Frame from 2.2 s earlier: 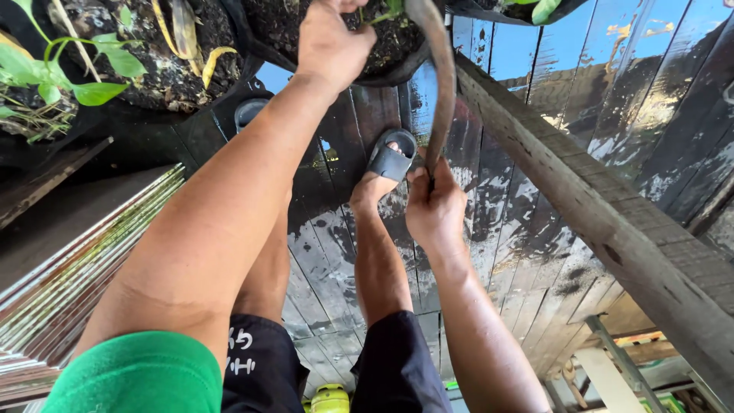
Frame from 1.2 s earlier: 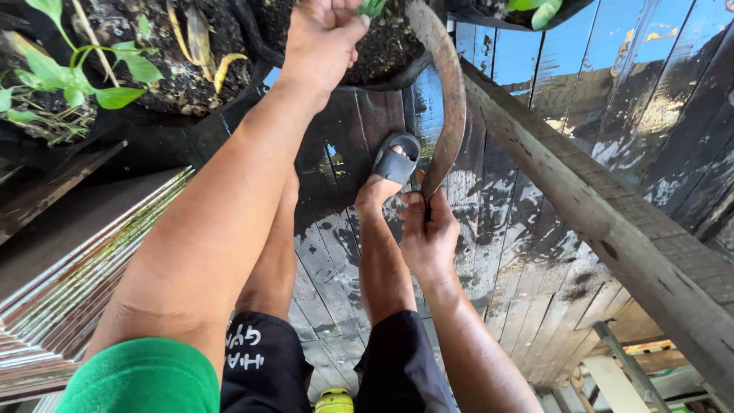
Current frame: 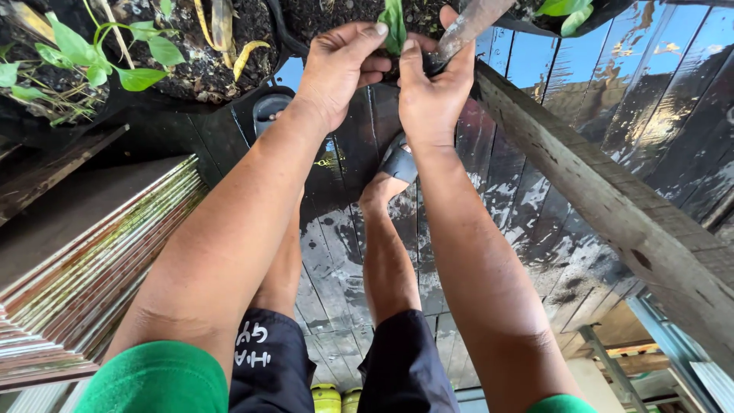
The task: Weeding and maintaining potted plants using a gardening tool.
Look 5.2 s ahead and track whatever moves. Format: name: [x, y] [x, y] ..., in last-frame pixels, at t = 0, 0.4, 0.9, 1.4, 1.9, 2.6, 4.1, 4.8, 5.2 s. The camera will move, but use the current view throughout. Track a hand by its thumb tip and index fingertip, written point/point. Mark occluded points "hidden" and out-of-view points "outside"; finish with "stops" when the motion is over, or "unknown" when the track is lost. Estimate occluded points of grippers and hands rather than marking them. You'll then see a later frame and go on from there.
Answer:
rusty curved sickle: [477, 16] [472, 13] [484, 20] [488, 23] [592, 72] [400, 107] [340, 122] [113, 138] [52, 131]
small green leafy sprig: [393, 25] [400, 24] [407, 18] [427, 15] [425, 38] stops
left hand: [381, 29]/[388, 36] [376, 26]/[382, 34] [371, 20]/[381, 31] [368, 28]/[375, 20] [361, 145]/[366, 131] [384, 212]/[388, 196] [176, 197]/[167, 167] [86, 195]/[68, 185] [104, 196]/[89, 191]
right hand: [405, 44]/[446, 12] [415, 27]/outside [436, 17]/[463, 1] [456, 5]/[471, 5] [493, 137]/[501, 117] [423, 181]/[426, 167] [353, 213]/[357, 201] [170, 179]/[168, 165] [109, 159]/[114, 147]

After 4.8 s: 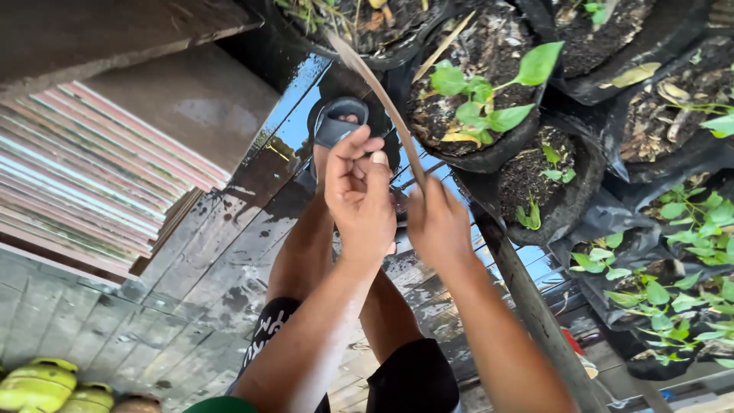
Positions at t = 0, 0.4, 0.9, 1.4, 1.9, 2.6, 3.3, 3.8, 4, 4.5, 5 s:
rusty curved sickle: [397, 120] [364, 67] [378, 68] [412, 13] [375, 7] [436, 33] [423, 47] [422, 87] [424, 84] [429, 84] [453, 72]
left hand: [379, 158]/[366, 133] [364, 157]/[344, 135] [361, 150]/[342, 128] [379, 154]/[361, 130] [380, 155]/[364, 131] [392, 158]/[377, 132] [408, 166]/[400, 129] [407, 165]/[399, 130] [410, 163]/[400, 129] [419, 156]/[409, 118] [433, 78]/[413, 29]
right hand: [415, 191]/[419, 179] [392, 137]/[397, 130] [403, 143]/[406, 131] [419, 79]/[421, 66] [387, 40]/[387, 32] [452, 118]/[454, 107] [448, 129]/[452, 116] [445, 152]/[448, 138] [447, 157]/[447, 145] [441, 171]/[445, 166] [442, 163]/[447, 146]

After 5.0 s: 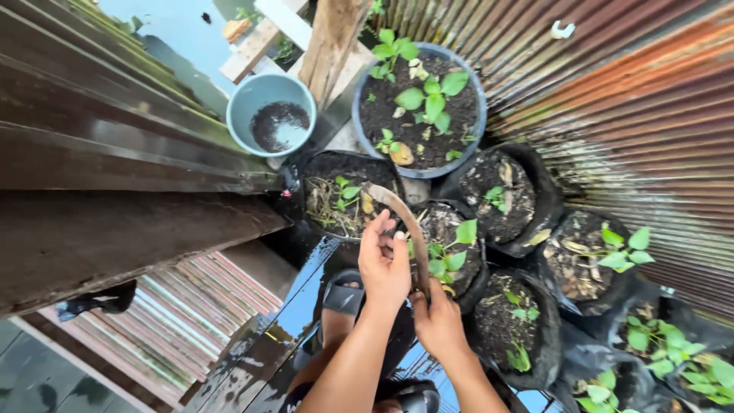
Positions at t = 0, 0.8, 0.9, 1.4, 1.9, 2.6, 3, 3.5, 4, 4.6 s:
rusty curved sickle: [415, 235] [523, 244] [553, 254] [538, 276] [533, 261] [558, 249] [565, 241] [544, 237] [568, 260] [571, 294]
left hand: [401, 236]/[386, 213] [443, 247]/[433, 224] [448, 255]/[438, 232] [477, 285]/[470, 261] [485, 296]/[479, 272] [489, 299]/[486, 277] [490, 307]/[489, 291] [479, 311]/[485, 303] [497, 326]/[504, 320] [511, 349]/[510, 316]
right hand: [420, 292]/[421, 282] [473, 304]/[473, 288] [490, 313]/[496, 295] [512, 325]/[515, 315] [516, 313]/[522, 303] [498, 310]/[507, 292] [499, 309]/[497, 300] [490, 314]/[497, 286] [506, 330]/[513, 305] [525, 343]/[531, 329]

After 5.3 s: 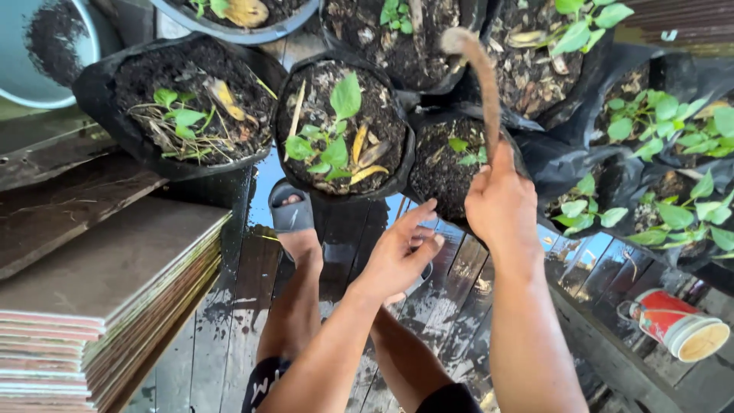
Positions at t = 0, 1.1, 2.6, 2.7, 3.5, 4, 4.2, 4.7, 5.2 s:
rusty curved sickle: [490, 98] [452, 101] [451, 61] [453, 60] [450, 81] [440, 78] [429, 92] [424, 60] [390, 32]
left hand: [440, 240]/[432, 202] [427, 213]/[416, 170] [402, 208]/[396, 176] [402, 207]/[396, 176] [408, 209]/[400, 176] [409, 210]/[401, 179] stops
right hand: [482, 170]/[493, 141] [449, 180]/[458, 157] [452, 133]/[457, 118] [455, 132]/[460, 118] [448, 154]/[450, 142] [435, 161]/[437, 143] [434, 163]/[441, 144] [431, 139]/[435, 122] [408, 95]/[408, 71]

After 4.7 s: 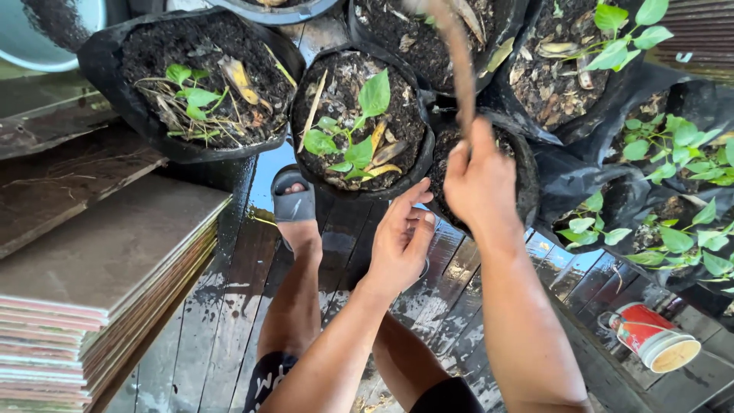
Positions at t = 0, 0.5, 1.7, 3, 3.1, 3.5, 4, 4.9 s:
rusty curved sickle: [462, 63] [428, 30] [443, 30] [614, 180] [635, 173] [603, 150] stops
left hand: [429, 216]/[425, 183] [431, 220]/[427, 186] [440, 227]/[438, 194] [473, 252]/[478, 220] [473, 255]/[479, 223] [471, 262]/[478, 230] [470, 264]/[476, 233] [475, 268]/[480, 238]
right hand: [458, 146]/[464, 128] [438, 97]/[441, 72] [449, 92]/[455, 61] [559, 245]/[574, 221] [575, 231]/[594, 208] [564, 204]/[576, 183] [588, 160]/[600, 140] [564, 179]/[575, 165]

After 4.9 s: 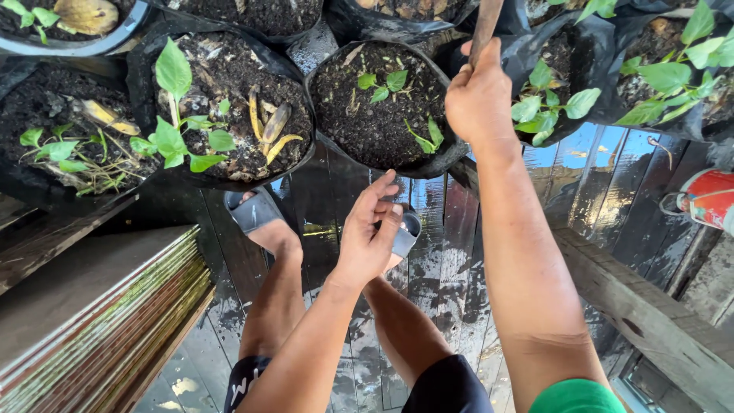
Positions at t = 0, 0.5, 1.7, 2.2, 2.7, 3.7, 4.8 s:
rusty curved sickle: [490, 11] hidden [492, 155] [498, 170] [453, 208] [455, 207] [444, 103]
left hand: [397, 209]/[392, 175] [399, 213]/[394, 180] [425, 211]/[421, 179] [439, 223]/[442, 196] [385, 299]/[389, 271] [336, 366]/[329, 330] [387, 340]/[384, 306]
right hand: [471, 67]/[476, 45] [472, 35]/[473, 18] [455, 227]/[469, 206] [459, 247]/[473, 224] [423, 298]/[429, 277] [427, 298]/[438, 264] [449, 178]/[450, 158]

